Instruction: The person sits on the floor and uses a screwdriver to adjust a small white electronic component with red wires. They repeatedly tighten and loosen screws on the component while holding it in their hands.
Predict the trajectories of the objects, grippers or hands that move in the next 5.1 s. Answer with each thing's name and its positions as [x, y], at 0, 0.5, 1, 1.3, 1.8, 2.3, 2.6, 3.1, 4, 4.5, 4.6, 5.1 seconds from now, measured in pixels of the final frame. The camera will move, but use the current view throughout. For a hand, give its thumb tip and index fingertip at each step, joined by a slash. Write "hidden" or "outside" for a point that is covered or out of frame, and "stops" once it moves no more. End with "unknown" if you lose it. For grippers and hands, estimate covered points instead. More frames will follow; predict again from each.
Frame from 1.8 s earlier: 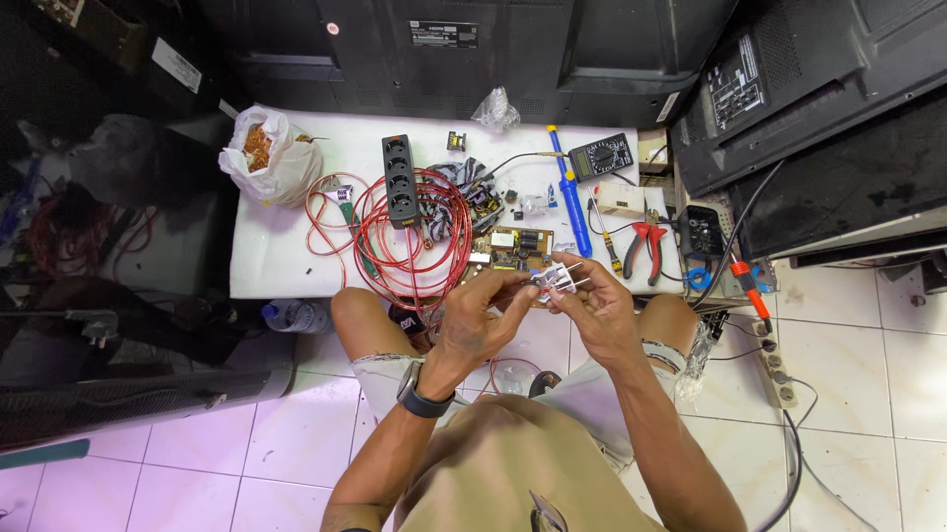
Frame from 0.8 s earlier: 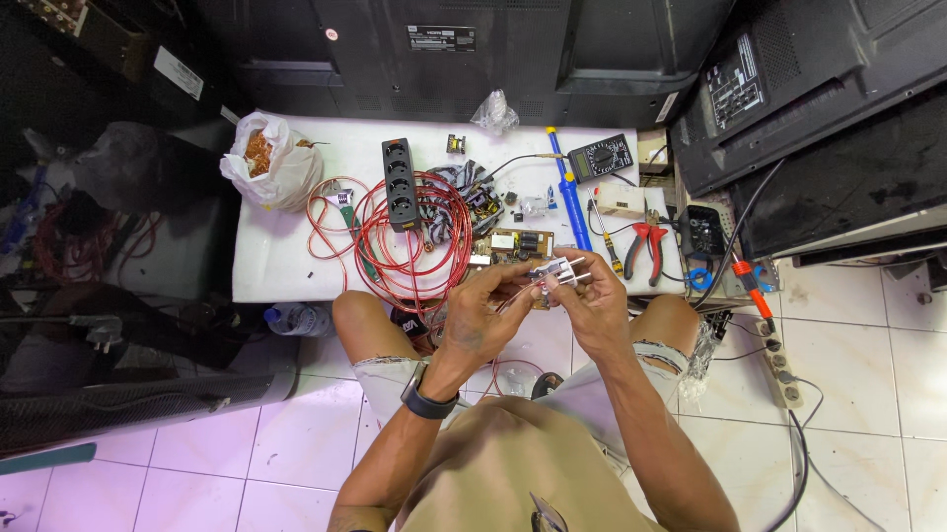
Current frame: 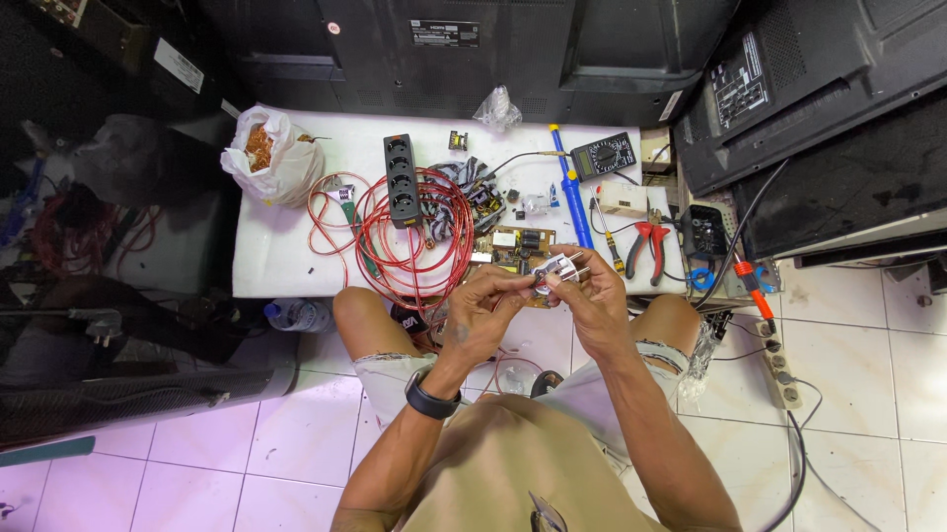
white electrical plug with red wire: [556, 272] [552, 278] [528, 272] [513, 305] [532, 294] [545, 283] [542, 285] [542, 281] [530, 279] [534, 282] stops
left hand: [529, 293]/[529, 278] [530, 301]/[531, 287] [523, 294]/[511, 239] [511, 327]/[501, 291] [524, 309]/[525, 283] [536, 298]/[537, 271] [536, 301]/[537, 276] [537, 294]/[539, 272] [537, 297]/[532, 258] [535, 298]/[529, 261] [538, 299]/[532, 261] [545, 297]/[537, 258]
right hand: [549, 278]/[555, 249] [546, 290]/[551, 255] [528, 285]/[557, 238] [522, 331]/[513, 321] [542, 321]/[534, 307] [556, 311]/[557, 296] [555, 312]/[552, 301] [558, 306]/[557, 296] [606, 272]/[606, 266] [583, 266]/[585, 259] stops

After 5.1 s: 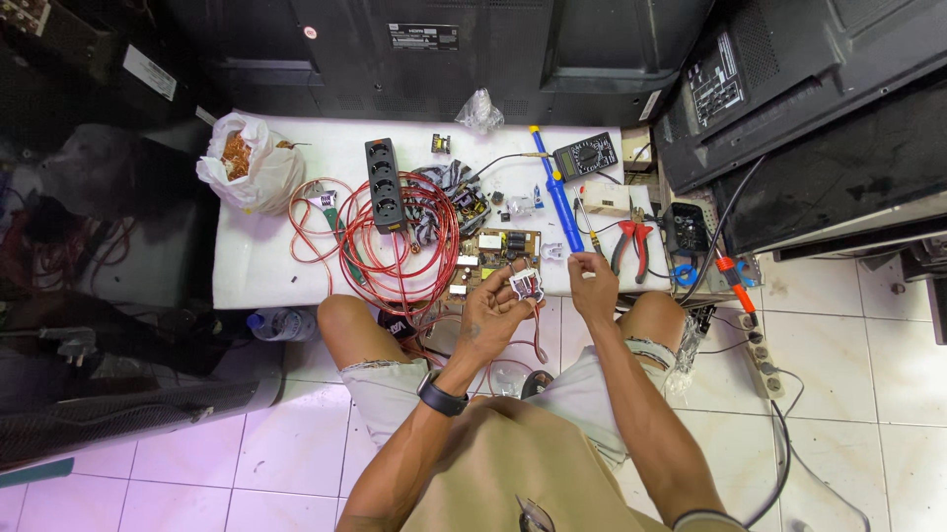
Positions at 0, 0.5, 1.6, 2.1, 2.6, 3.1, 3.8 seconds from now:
white electrical plug with red wire: [527, 285] [530, 287] [533, 286] [531, 278] [495, 269] [483, 263] [492, 277]
yellow and black screwdriver: [593, 238] [593, 238] [593, 238] [593, 238] [591, 241] [622, 225] [578, 275]
left hand: [533, 301]/[524, 261] [539, 305]/[529, 263] [535, 306]/[528, 265] [530, 294]/[527, 257] [494, 281]/[499, 256] [479, 278]/[489, 258] [490, 288]/[499, 272]
right hand: [570, 261]/[573, 256] [552, 297]/[553, 292] [549, 299]/[553, 292] [544, 295]/[552, 287] [590, 263]/[601, 252] [626, 235]/[640, 229] [609, 269]/[677, 228]

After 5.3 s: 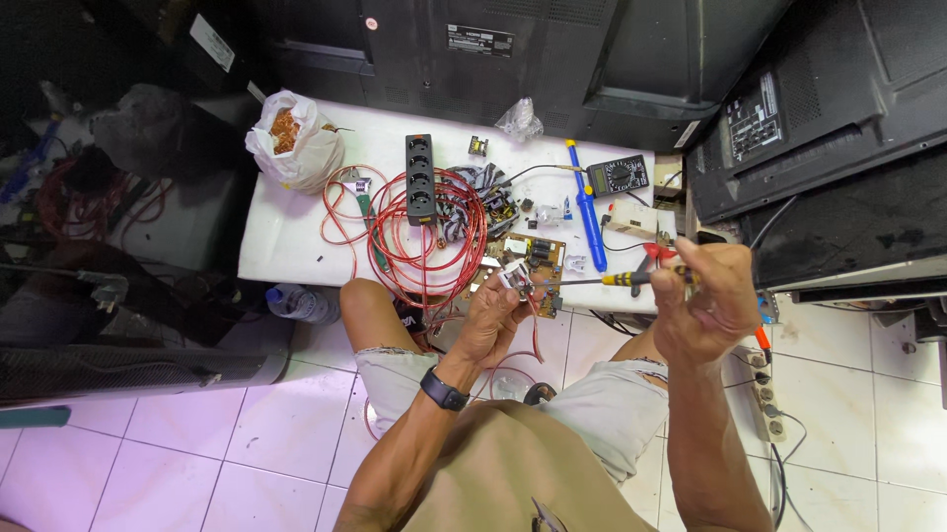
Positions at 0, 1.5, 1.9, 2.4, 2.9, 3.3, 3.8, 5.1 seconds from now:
yellow and black screwdriver: [621, 279] [627, 278] [678, 258] [638, 264] [608, 269] [601, 290] [606, 271] [538, 323]
clear plastic plug cover: [574, 265] [574, 265] [574, 265] [574, 265] [581, 263] [571, 283] [582, 261] [599, 270]
left hand: [516, 290]/[521, 270] [519, 289]/[526, 274] [515, 278]/[523, 260] [515, 277]/[528, 258] [507, 265]/[524, 255] [506, 265]/[527, 253] [506, 263]/[524, 256] [507, 239]/[511, 229]
right hand: [655, 278]/[687, 245] [665, 280]/[702, 241] [718, 240]/[761, 199] [578, 275]/[585, 249] [576, 279]/[588, 254] [556, 301]/[564, 264] [572, 275]/[582, 251] [518, 316]/[507, 301]

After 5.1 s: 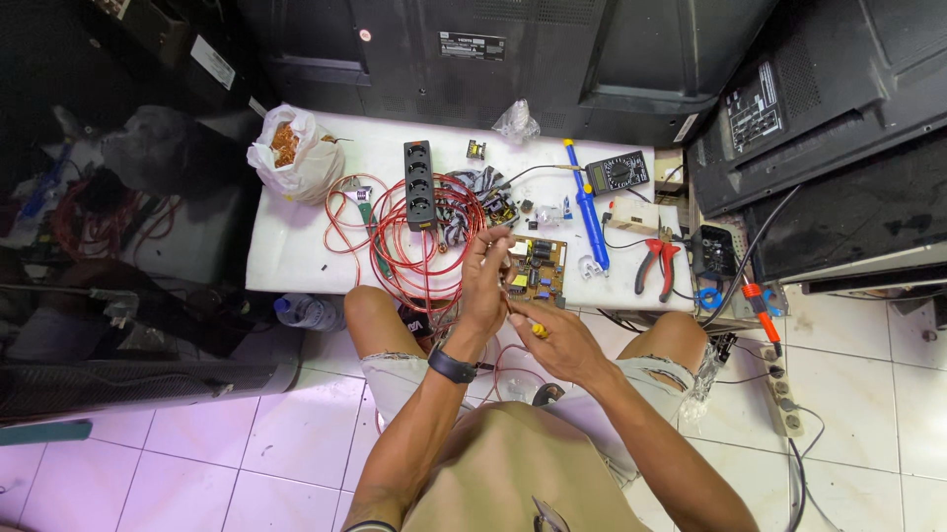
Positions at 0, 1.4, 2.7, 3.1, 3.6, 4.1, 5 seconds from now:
white electrical plug with red wire: [503, 275] [483, 276] [494, 271] [495, 272] [498, 275] [500, 269] [498, 263]
yellow and black screwdriver: [533, 324] [571, 303] [586, 303] [586, 304] [584, 308] [590, 309] [614, 286]
left hand: [501, 242]/[505, 231] [491, 255]/[499, 233] [500, 243]/[509, 231] [502, 247]/[511, 234] [509, 253]/[513, 242] [520, 258]/[521, 247] [495, 252]/[501, 243]
right hand: [514, 318]/[503, 302] [594, 316]/[579, 304] [596, 314]/[583, 299] [594, 314]/[581, 299] [597, 315]/[580, 301] [594, 317]/[589, 314] [592, 300]/[601, 293]

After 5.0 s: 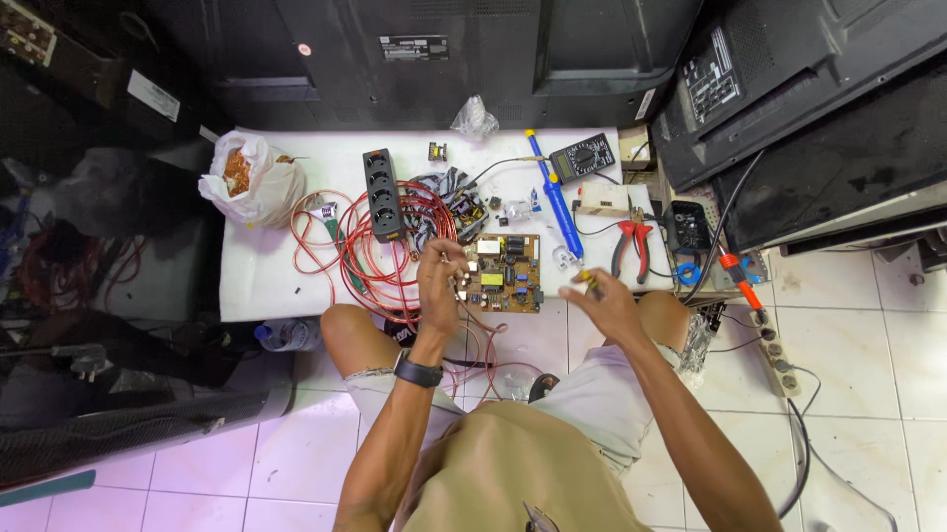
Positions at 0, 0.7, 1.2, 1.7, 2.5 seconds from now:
white electrical plug with red wire: [460, 272] [465, 279] [472, 281] [488, 286] [489, 306]
yellow and black screwdriver: [584, 278] [573, 261] [543, 279] [530, 282] [520, 293]
clear plastic plug cover: [564, 257] [560, 260] [522, 285] [517, 292] [509, 310]
left hand: [455, 261]/[461, 251] [483, 292]/[448, 238] [493, 292]/[448, 245] [505, 304]/[474, 235] [450, 305]/[476, 243]
right hand: [564, 295]/[573, 286] [550, 271]/[570, 256] [525, 300]/[533, 266] [509, 309]/[521, 270] [500, 328]/[514, 291]

